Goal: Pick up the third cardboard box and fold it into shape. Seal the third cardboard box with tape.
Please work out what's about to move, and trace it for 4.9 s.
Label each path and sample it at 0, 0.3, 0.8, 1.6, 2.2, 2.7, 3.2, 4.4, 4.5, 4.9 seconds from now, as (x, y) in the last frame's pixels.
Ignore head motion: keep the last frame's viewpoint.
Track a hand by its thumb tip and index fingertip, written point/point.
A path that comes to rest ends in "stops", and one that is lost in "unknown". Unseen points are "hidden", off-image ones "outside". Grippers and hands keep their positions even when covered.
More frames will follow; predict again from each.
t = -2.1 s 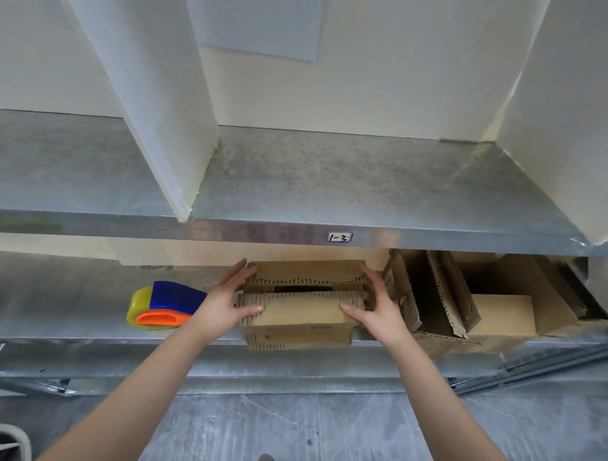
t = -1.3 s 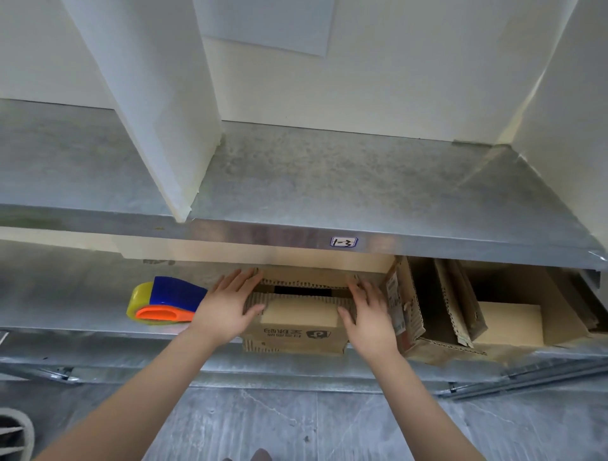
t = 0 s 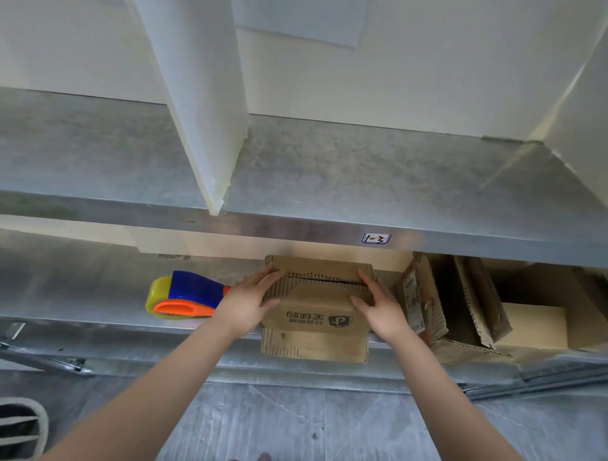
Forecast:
blue and orange tape dispenser: (186, 296) (186, 296) (186, 296) (169, 291) (160, 301) (83, 275) (83, 311) (304, 310) (274, 294) (273, 279)
left hand: (279, 296)/(284, 267) (279, 294)/(281, 262) (222, 304)/(219, 276) (184, 306)/(190, 267) (171, 317)/(184, 290) (108, 294)/(135, 263) (123, 310)/(150, 278) (280, 325)/(289, 272) (255, 307)/(266, 251) (259, 296)/(268, 248)
right hand: (351, 295)/(358, 268) (350, 291)/(356, 266) (290, 298)/(287, 270) (224, 324)/(242, 292) (225, 332)/(246, 303) (196, 318)/(229, 282) (228, 322)/(225, 297) (380, 294)/(381, 299) (399, 291)/(399, 294) (392, 285)/(390, 287)

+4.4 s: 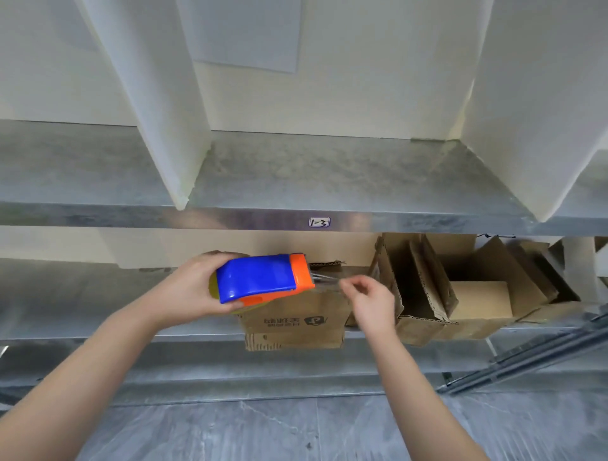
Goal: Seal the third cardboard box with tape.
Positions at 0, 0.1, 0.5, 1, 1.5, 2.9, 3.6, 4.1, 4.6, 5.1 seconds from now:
small brown cardboard box: (295, 314) (295, 314) (295, 314) (295, 314) (295, 314) (296, 304) (294, 304) (290, 302) (282, 302) (284, 300)
blue and orange tape dispenser: (258, 280) (236, 273) (237, 270) (240, 280) (245, 273) (257, 273) (256, 275) (211, 276) (172, 279) (191, 287)
left hand: (248, 308)/(255, 262) (225, 293)/(234, 247) (229, 287)/(237, 246) (233, 292)/(244, 255) (248, 278)/(249, 249) (256, 282)/(265, 251) (256, 286)/(259, 254) (206, 289)/(221, 256) (164, 292)/(182, 262) (185, 295)/(201, 266)
right hand: (342, 281)/(343, 284) (359, 277)/(359, 280) (354, 273)/(353, 276) (344, 272)/(348, 281) (348, 275)/(352, 283) (349, 294)/(343, 283) (317, 307)/(339, 270) (316, 307)/(336, 272) (307, 307)/(334, 274) (313, 311)/(334, 275)

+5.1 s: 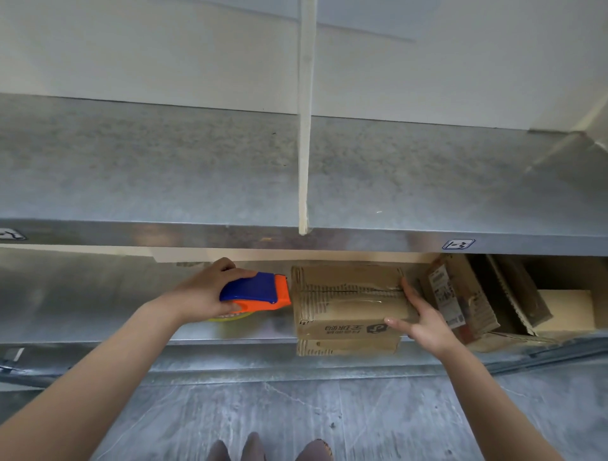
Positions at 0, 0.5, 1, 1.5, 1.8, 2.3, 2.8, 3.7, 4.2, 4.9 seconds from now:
small brown cardboard box: (350, 307) (351, 306) (349, 305) (351, 308) (351, 306) (353, 310) (358, 309) (362, 318) (353, 322) (351, 303)
blue and orange tape dispenser: (249, 293) (235, 292) (257, 295) (260, 294) (250, 302) (240, 299) stops
left hand: (244, 302)/(258, 268) (221, 305)/(246, 277) (249, 305)/(266, 273) (247, 304)/(268, 275) (246, 308)/(259, 282) (298, 309)/(291, 270) (334, 307)/(326, 281) (338, 318)/(310, 280) (328, 338)/(303, 304) (336, 364)/(323, 308)
right hand: (384, 320)/(401, 279) (389, 318)/(399, 276) (384, 317)/(398, 276) (384, 319)/(400, 275) (384, 319)/(399, 275) (384, 317)/(399, 275) (379, 317)/(378, 285) (386, 336)/(417, 303) (360, 344)/(388, 304) (352, 380)/(372, 295)

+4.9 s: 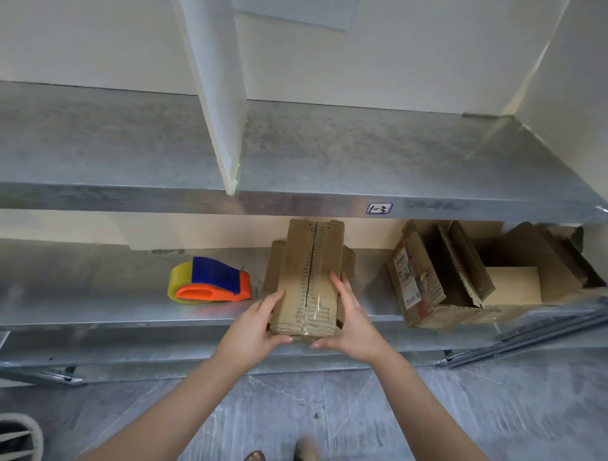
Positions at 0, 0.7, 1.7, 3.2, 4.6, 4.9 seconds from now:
small brown cardboard box: (310, 279) (325, 290) (321, 302) stops
blue and orange tape dispenser: (208, 281) (208, 281) (208, 281) (204, 280) (240, 276) (299, 293)
left hand: (294, 335)/(283, 284) (324, 344)/(308, 287) (254, 335)/(253, 280) (195, 290)/(207, 266) (218, 293)/(243, 250) (276, 311)/(301, 263)
right hand: (307, 348)/(329, 271) (339, 346)/(347, 283) (280, 329)/(277, 282) (236, 304)/(262, 274) (297, 285)/(289, 284) (345, 291)/(335, 297)

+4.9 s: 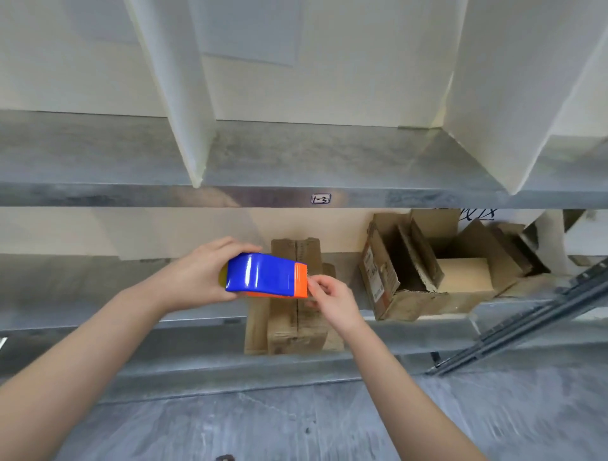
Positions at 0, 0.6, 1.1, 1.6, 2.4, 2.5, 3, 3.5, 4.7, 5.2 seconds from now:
small brown cardboard box: (295, 304) (295, 304) (295, 304) (295, 304) (295, 304) (295, 304) (294, 295) (290, 293) stops
blue and orange tape dispenser: (262, 276) (273, 273) (258, 264) (233, 272) (240, 272) (240, 273) (240, 278) (221, 277) (218, 293) (232, 294)
left hand: (242, 293)/(263, 250) (261, 293)/(268, 252) (249, 287)/(256, 247) (223, 292)/(231, 259) (229, 293)/(235, 259) (230, 293)/(236, 259) (228, 299)/(235, 265) (211, 298)/(221, 259) (215, 305)/(228, 274) (224, 302)/(238, 272)
right hand: (309, 281)/(300, 286) (322, 275)/(317, 285) (334, 267)/(328, 275) (344, 284)/(343, 292) (340, 296)/(344, 277) (330, 294)/(339, 271) (293, 317)/(320, 273) (292, 322)/(307, 269) (283, 313)/(300, 268) (286, 314)/(301, 270)

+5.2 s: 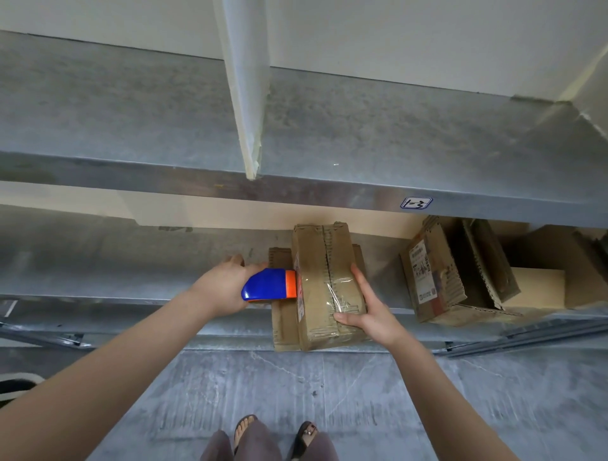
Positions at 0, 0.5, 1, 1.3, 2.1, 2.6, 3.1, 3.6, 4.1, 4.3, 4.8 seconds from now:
small brown cardboard box: (324, 286) (325, 286) (325, 287) (328, 289) (325, 290) (327, 285) (318, 293) (341, 276) (342, 259) (341, 276) (338, 275)
blue and orange tape dispenser: (266, 285) (245, 269) (211, 267) stops
left hand: (255, 291)/(271, 258) (234, 269)/(254, 250) (234, 284)/(232, 235) (331, 301)/(307, 259) (326, 297)/(303, 254) (331, 337)/(305, 287) (311, 308)/(287, 278) (338, 295)/(308, 237) (324, 292)/(308, 252) (328, 311)/(304, 257) (320, 330)/(309, 298)
right hand: (328, 318)/(346, 264) (331, 317)/(349, 264) (333, 320)/(354, 264) (336, 303)/(352, 263) (348, 298)/(355, 264) (355, 348)/(356, 307) (346, 320)/(351, 305) (357, 317)/(378, 266) (388, 305)/(384, 265) (363, 317)/(387, 278) (352, 335)/(371, 311)

